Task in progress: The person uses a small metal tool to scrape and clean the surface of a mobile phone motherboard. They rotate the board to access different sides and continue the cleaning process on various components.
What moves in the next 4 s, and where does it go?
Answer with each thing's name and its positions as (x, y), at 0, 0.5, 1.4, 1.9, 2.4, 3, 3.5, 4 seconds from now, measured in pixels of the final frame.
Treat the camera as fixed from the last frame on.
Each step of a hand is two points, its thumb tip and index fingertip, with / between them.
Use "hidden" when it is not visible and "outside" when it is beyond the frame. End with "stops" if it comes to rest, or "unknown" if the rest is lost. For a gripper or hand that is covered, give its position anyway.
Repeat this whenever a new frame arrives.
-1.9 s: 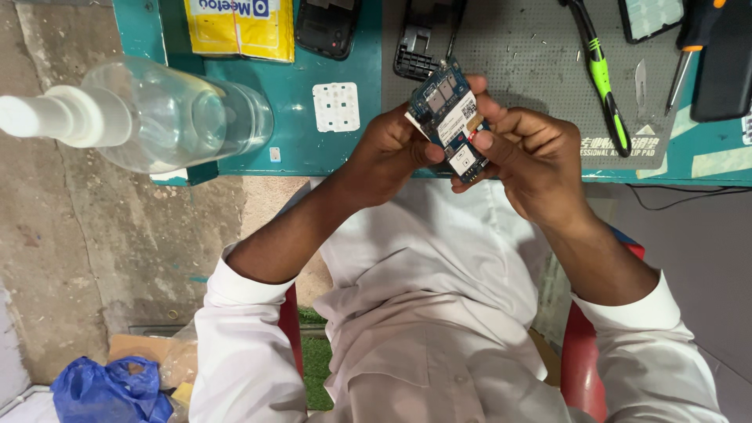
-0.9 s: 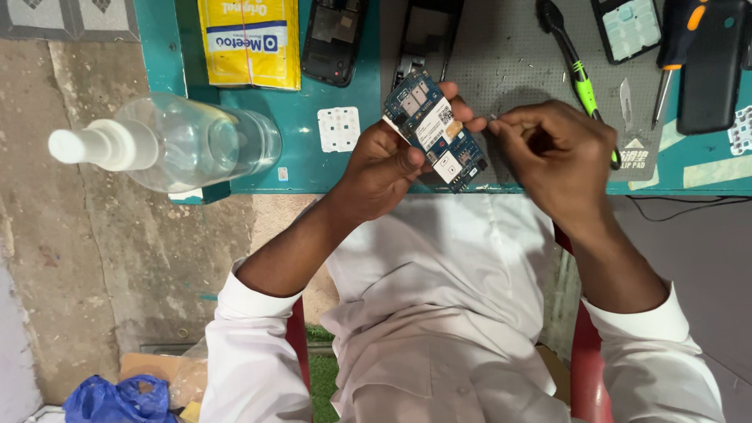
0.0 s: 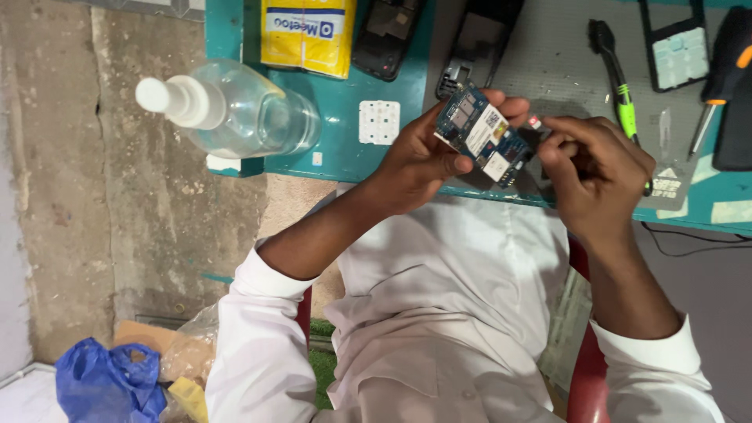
blue phone motherboard: (484, 136) (495, 142) (505, 143) (494, 151) (485, 141) stops
green and black toothbrush: (623, 103) (623, 103) (623, 103) (623, 103) (623, 103) (665, 111) outside outside
left hand: (470, 168)/(491, 102) (476, 168)/(497, 105) (481, 173)/(500, 100) (479, 174)/(498, 102) (465, 161)/(482, 95) (465, 146)/(480, 87) (460, 144)/(478, 87) (458, 141)/(480, 82)
right hand: (535, 141)/(548, 120) (507, 182)/(547, 128) (513, 185)/(559, 128) (498, 206)/(541, 139) (522, 201)/(569, 139) (670, 131)/(690, 124) outside outside

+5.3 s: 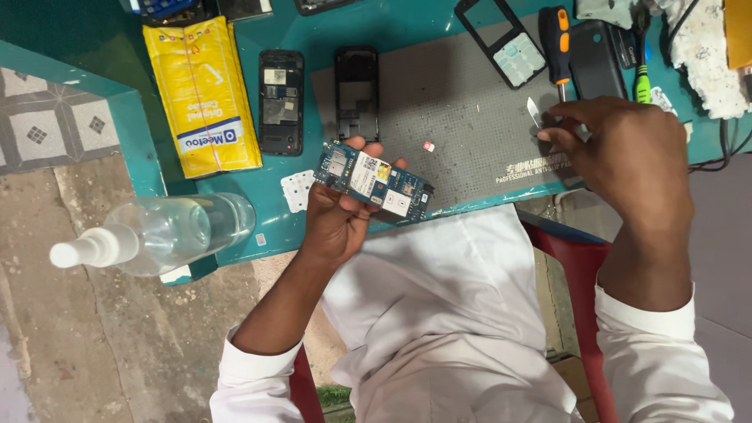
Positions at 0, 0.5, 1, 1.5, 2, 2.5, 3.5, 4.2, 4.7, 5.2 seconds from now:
small metal scalpel blade: (536, 116) (536, 113) (524, 126) (522, 144) (525, 194) (529, 201) (519, 199) (429, 197) (417, 209) (414, 205)
left hand: (346, 200)/(359, 143) (349, 204)/(362, 147) (352, 207)/(364, 148) (355, 205)/(363, 147) (353, 203)/(360, 143) (365, 205)/(376, 143) (350, 206)/(358, 149) (362, 200)/(368, 142) (373, 206)/(378, 148) (376, 206)/(378, 147)
right hand: (542, 136)/(558, 115) (551, 128)/(554, 124) (541, 137)/(546, 125) (537, 191)/(542, 144) (542, 194)/(545, 190) (538, 204)/(545, 193) (531, 208)/(545, 204) (433, 196)/(442, 200) (412, 211)/(422, 219) (413, 209)/(416, 211)

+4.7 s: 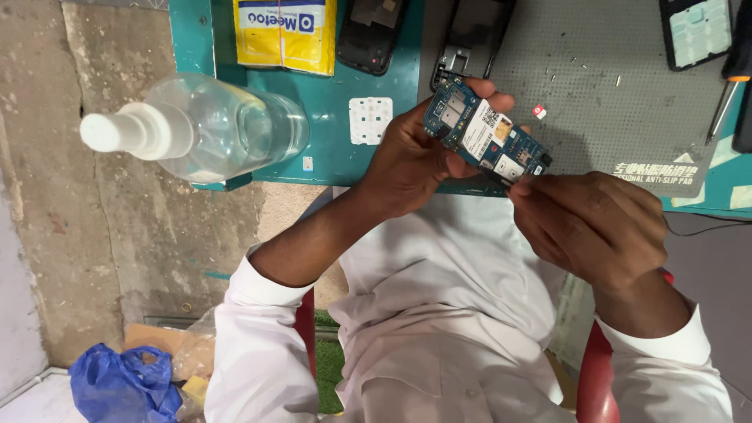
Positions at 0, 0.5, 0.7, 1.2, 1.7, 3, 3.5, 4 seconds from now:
blue phone motherboard: (486, 132) (487, 131) (485, 128) (481, 130) (484, 130) (491, 130) (490, 124) (490, 116)
small metal scalpel blade: (499, 179) (499, 173) (497, 175) (525, 155) (519, 151) (504, 168) (503, 161) (506, 153)
left hand: (462, 162)/(481, 93) (465, 163)/(482, 93) (465, 160)/(477, 89) (447, 125)/(485, 83) (456, 126)/(488, 82) (473, 156)/(477, 95) (478, 160)/(471, 94) (486, 156)/(462, 100)
right hand: (512, 180)/(526, 194) (513, 178)/(523, 183) (512, 179)/(521, 188) (554, 163)/(552, 160) (541, 163)/(542, 155) (518, 174)/(529, 179) (518, 172)/(522, 173) (524, 172)/(524, 174)

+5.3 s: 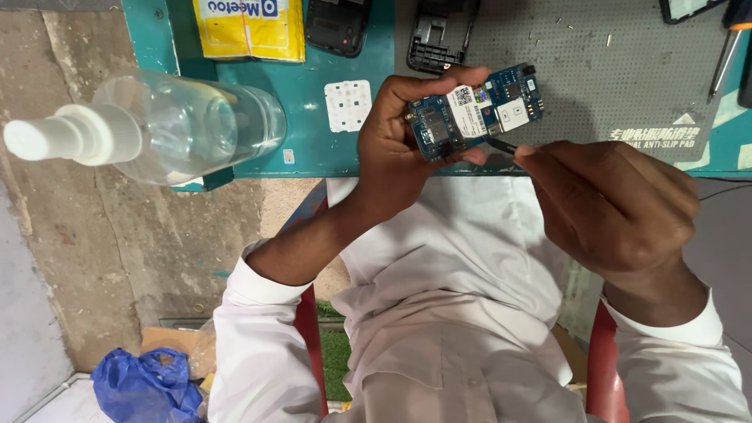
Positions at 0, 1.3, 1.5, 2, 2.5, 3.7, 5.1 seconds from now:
blue phone motherboard: (475, 112) (470, 111) (470, 112) (480, 127) (474, 111) stops
left hand: (477, 155)/(449, 96) (472, 159)/(439, 98) (470, 160)/(437, 96) (477, 177)/(449, 113) (467, 159)/(438, 99) (465, 165)/(437, 102) (470, 163)/(440, 106)
right hand: (538, 145)/(528, 143) (529, 160)/(522, 158) (529, 160)/(519, 155) (521, 159)/(512, 152) (541, 160)/(536, 158) (529, 154)/(524, 152) (530, 165)/(520, 156)

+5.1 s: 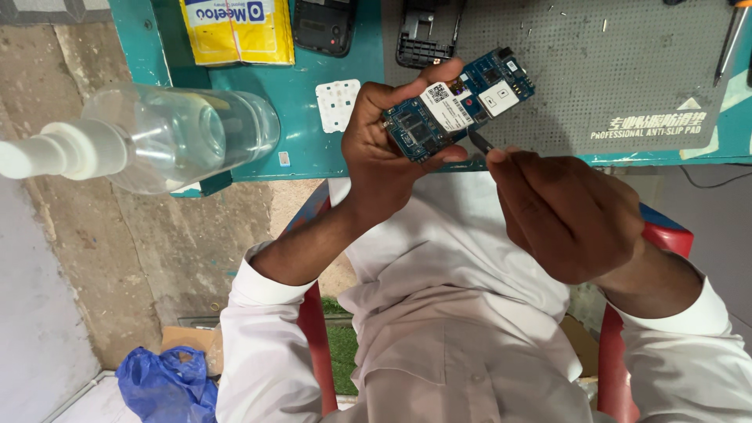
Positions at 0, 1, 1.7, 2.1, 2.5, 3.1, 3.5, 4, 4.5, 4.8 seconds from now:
blue phone motherboard: (458, 106) (462, 112) (463, 111) (464, 110) (459, 107) (458, 107) (462, 111) (450, 108) (419, 133) (429, 144)
small metal scalpel blade: (479, 142) (484, 148) (488, 145) (487, 143) (481, 140) (480, 142) (476, 147) (499, 165) (500, 145) (483, 146)
left hand: (460, 156)/(425, 99) (456, 167)/(427, 95) (452, 163)/(429, 99) (455, 161)/(429, 101) (453, 154)/(422, 98) (452, 154)/(422, 97) (451, 157)/(425, 101) (409, 133)/(421, 62) (373, 109)/(467, 91) (382, 141)/(476, 113)
right hand: (515, 156)/(501, 148) (516, 155)/(509, 151) (518, 152)/(515, 152) (520, 153)/(512, 149) (520, 154)/(506, 142) (515, 156)/(502, 145) (510, 162)/(502, 155) (523, 172)/(528, 158) (518, 145)/(530, 131) (500, 151)/(513, 142)

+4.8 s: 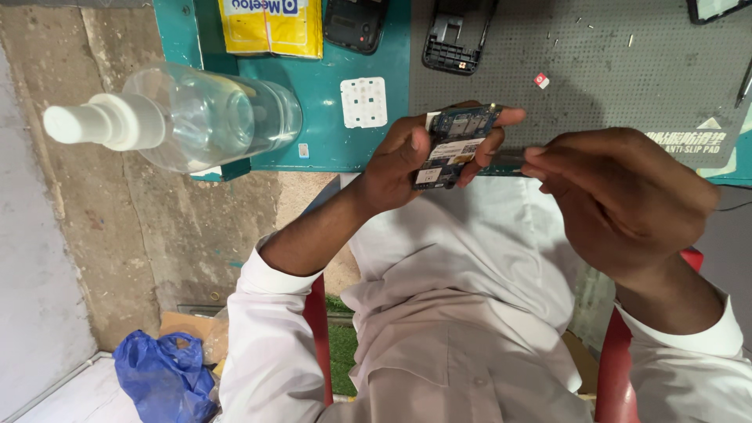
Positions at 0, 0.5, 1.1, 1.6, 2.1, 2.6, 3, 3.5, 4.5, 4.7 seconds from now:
blue phone motherboard: (455, 147) (459, 149) (472, 144) (486, 155) (460, 157) (440, 166) (440, 172) (434, 166) (434, 150) (435, 142)
small metal scalpel blade: (510, 152) (504, 144) (504, 144) (516, 150) (512, 149) (490, 168) (489, 169) (487, 164) (487, 145) (486, 141)
left hand: (412, 139)/(502, 120) (422, 149)/(506, 123) (444, 166)/(506, 123) (456, 163)/(510, 137) (429, 142)/(505, 135) (397, 161)/(487, 147) (397, 173)/(491, 157) (392, 151)/(483, 148) (394, 100)/(486, 130) (396, 87)/(494, 124)
right hand: (526, 158)/(542, 149) (533, 144)/(537, 138) (546, 130)/(534, 138) (543, 133)/(541, 125) (531, 137)/(535, 125) (504, 179)/(510, 172) (512, 182)/(517, 167) (510, 161)/(516, 150) (516, 150)/(519, 137) (510, 153)/(515, 143)

